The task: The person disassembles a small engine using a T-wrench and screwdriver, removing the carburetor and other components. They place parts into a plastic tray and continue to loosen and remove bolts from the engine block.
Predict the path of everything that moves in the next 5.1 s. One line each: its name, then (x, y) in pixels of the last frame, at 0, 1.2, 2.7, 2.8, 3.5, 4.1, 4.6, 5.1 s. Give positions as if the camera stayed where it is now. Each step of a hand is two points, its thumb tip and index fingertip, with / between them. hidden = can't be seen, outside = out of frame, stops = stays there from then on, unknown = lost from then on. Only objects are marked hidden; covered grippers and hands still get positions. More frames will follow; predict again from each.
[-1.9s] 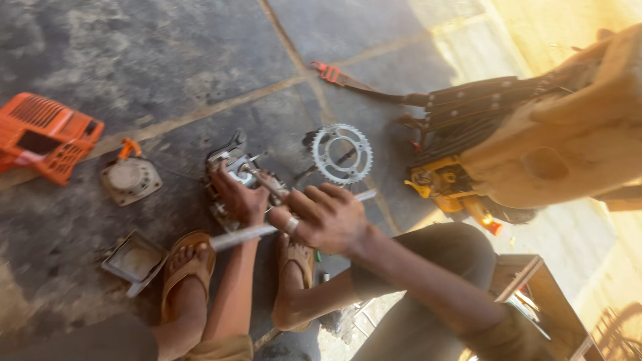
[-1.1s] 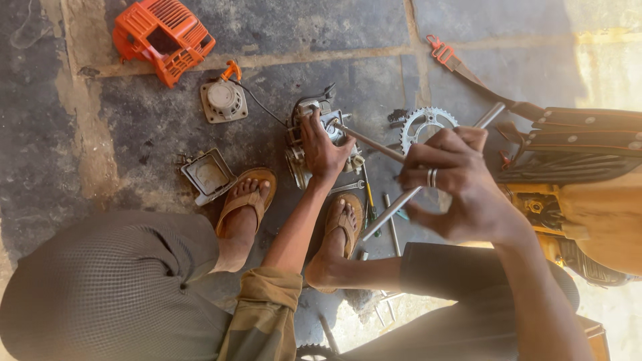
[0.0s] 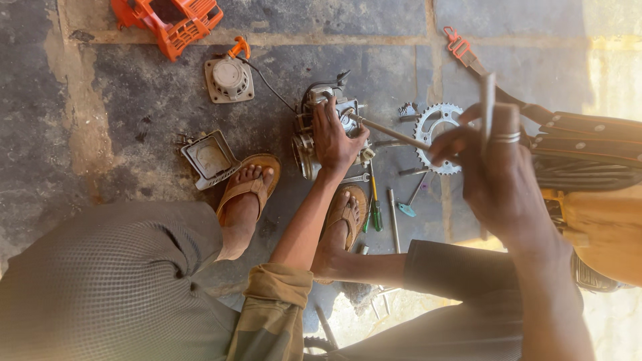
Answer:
metal T-handle socket wrench: (426, 147) (391, 184) (386, 200) (401, 199) (434, 165) (463, 156) (430, 149) (437, 159)
right hand: (469, 146)/(472, 126) (372, 199)/(371, 179) (366, 235)/(378, 232) (381, 229)/(395, 230) (445, 173)/(541, 182) (495, 161)/(514, 138) (426, 156)/(446, 157) (447, 145)/(530, 137)

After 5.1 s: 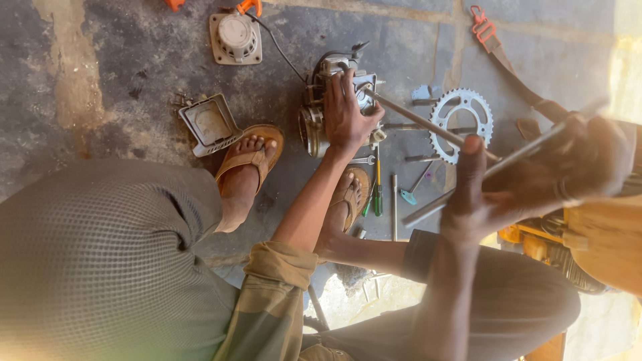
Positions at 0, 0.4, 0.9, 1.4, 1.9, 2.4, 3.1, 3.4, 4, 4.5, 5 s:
metal T-handle socket wrench: (459, 143) (474, 142) (468, 149) (457, 147) (484, 161) (505, 157) (489, 159) (488, 159) (489, 163) (480, 161) (483, 160)
left hand: (380, 103)/(350, 67) (378, 103)/(349, 64) (380, 106)/(348, 67) (384, 102)/(355, 65) (379, 106)/(350, 68) (378, 101)/(376, 88) (374, 96)/(368, 91) stops
right hand: (472, 128)/(567, 126) (497, 154)/(575, 159) (483, 170)/(465, 160) (434, 196)/(424, 182) (495, 178)/(502, 167) (534, 175)/(540, 170) (529, 161)/(528, 153) (519, 165)/(525, 151) (522, 162)/(518, 153) (498, 166)/(507, 148) (501, 162)/(511, 152)

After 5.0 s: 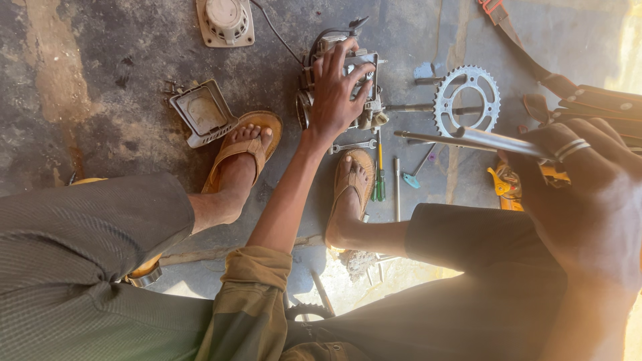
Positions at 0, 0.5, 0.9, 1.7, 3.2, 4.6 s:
metal T-handle socket wrench: (492, 147) (512, 126) (476, 118) (454, 133) (420, 160) (409, 143)
small metal engine block: (341, 88) (347, 84) (345, 84) (345, 84) (347, 80) (338, 74)
left hand: (371, 83)/(369, 67) (369, 92)/(364, 76) (368, 93)/(364, 78) (370, 92)/(368, 74) (372, 96)/(376, 37) (350, 87)/(385, 39)
right hand: (512, 149)/(525, 139) (540, 143)/(552, 132) (497, 129)/(523, 137) (480, 154)/(487, 151) (423, 174)/(445, 192) (435, 167)/(427, 144)

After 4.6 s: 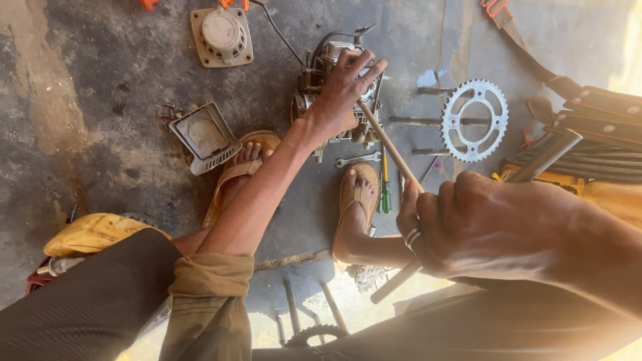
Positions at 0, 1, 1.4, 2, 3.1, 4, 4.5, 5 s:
metal T-handle socket wrench: (413, 183) (377, 187) (351, 117) (322, 148) (396, 159) (407, 151) (418, 167) (413, 169)
small metal engine block: (339, 97) (338, 105) (322, 108) (337, 109) (353, 107) (354, 92) (355, 95) (351, 100)
left hand: (352, 108)/(385, 64) (342, 113)/(385, 89) (322, 110)/(353, 79) (340, 127)/(370, 76) (373, 122)/(387, 67) (376, 106)/(389, 46) (367, 99)/(391, 61) (370, 112)/(387, 67)
right hand: (439, 207)/(431, 184) (411, 216)/(429, 213) (287, 208)/(292, 194) (264, 159)/(264, 137) (404, 190)/(401, 172) (416, 182)/(417, 170) (428, 185)/(426, 170) (427, 190)/(434, 186)

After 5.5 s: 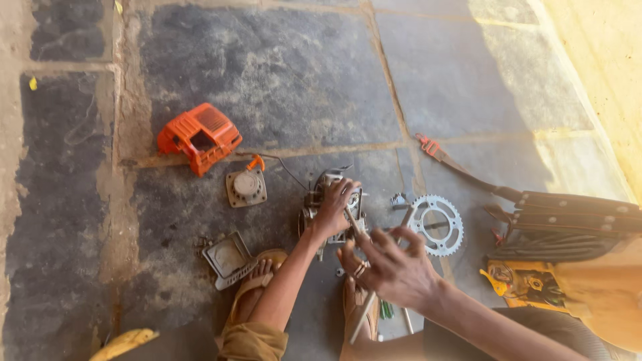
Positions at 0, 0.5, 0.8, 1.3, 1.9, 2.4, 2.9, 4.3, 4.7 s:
metal T-handle socket wrench: (369, 246) (348, 242) (354, 227) (359, 223) (364, 226) (376, 247) (369, 214) (381, 243) (401, 220)
small metal engine block: (333, 211) (325, 204) (322, 198) (320, 198) (319, 195) (324, 190) (332, 182) (341, 194) (341, 190)
left hand: (350, 218)/(359, 186) (348, 193)/(364, 166) (356, 204)/(359, 169) (346, 196)/(360, 167) (350, 198)/(357, 165) (346, 203)/(361, 171) (350, 196)/(366, 167) (352, 202)/(366, 169) (343, 193)/(357, 161)
right hand: (353, 262)/(341, 245) (385, 280)/(329, 250) (344, 239)/(386, 186) (367, 232)/(371, 209) (368, 231)/(372, 234) (372, 262)/(389, 272) (372, 282)/(369, 266) (404, 276)/(385, 274) (405, 236)/(401, 211)

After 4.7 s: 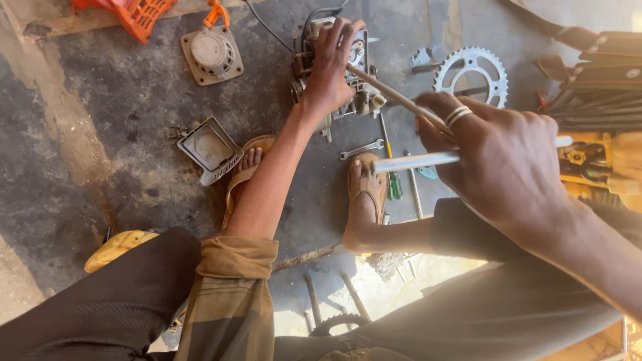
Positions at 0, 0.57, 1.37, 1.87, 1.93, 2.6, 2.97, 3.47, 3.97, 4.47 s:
metal T-handle socket wrench: (426, 116) (407, 106) (433, 87) (429, 86) (436, 76) (382, 158) (419, 66) (422, 71) (446, 48) (444, 58)
small metal engine block: (335, 74) (348, 65) (336, 66) (341, 55) (342, 55) (398, 62) stops
left hand: (346, 74)/(365, 23) (351, 70)/(366, 14) (353, 74)/(350, 11) (353, 65)/(351, 0) (356, 60)/outside (359, 83)/(375, 77) (360, 52)/(370, 45) (406, 71)/(420, 69) (416, 57)/(429, 47) (417, 63)/(423, 46)
right hand: (430, 139)/(427, 102) (458, 117)/(459, 111) (436, 103)/outside (365, 109)/(414, 93) (381, 116)/(431, 75) (439, 41)/(418, 76) (478, 96)/(463, 69) (503, 44)/(514, 17) (464, 99)/(490, 56) (482, 94)/(483, 68)

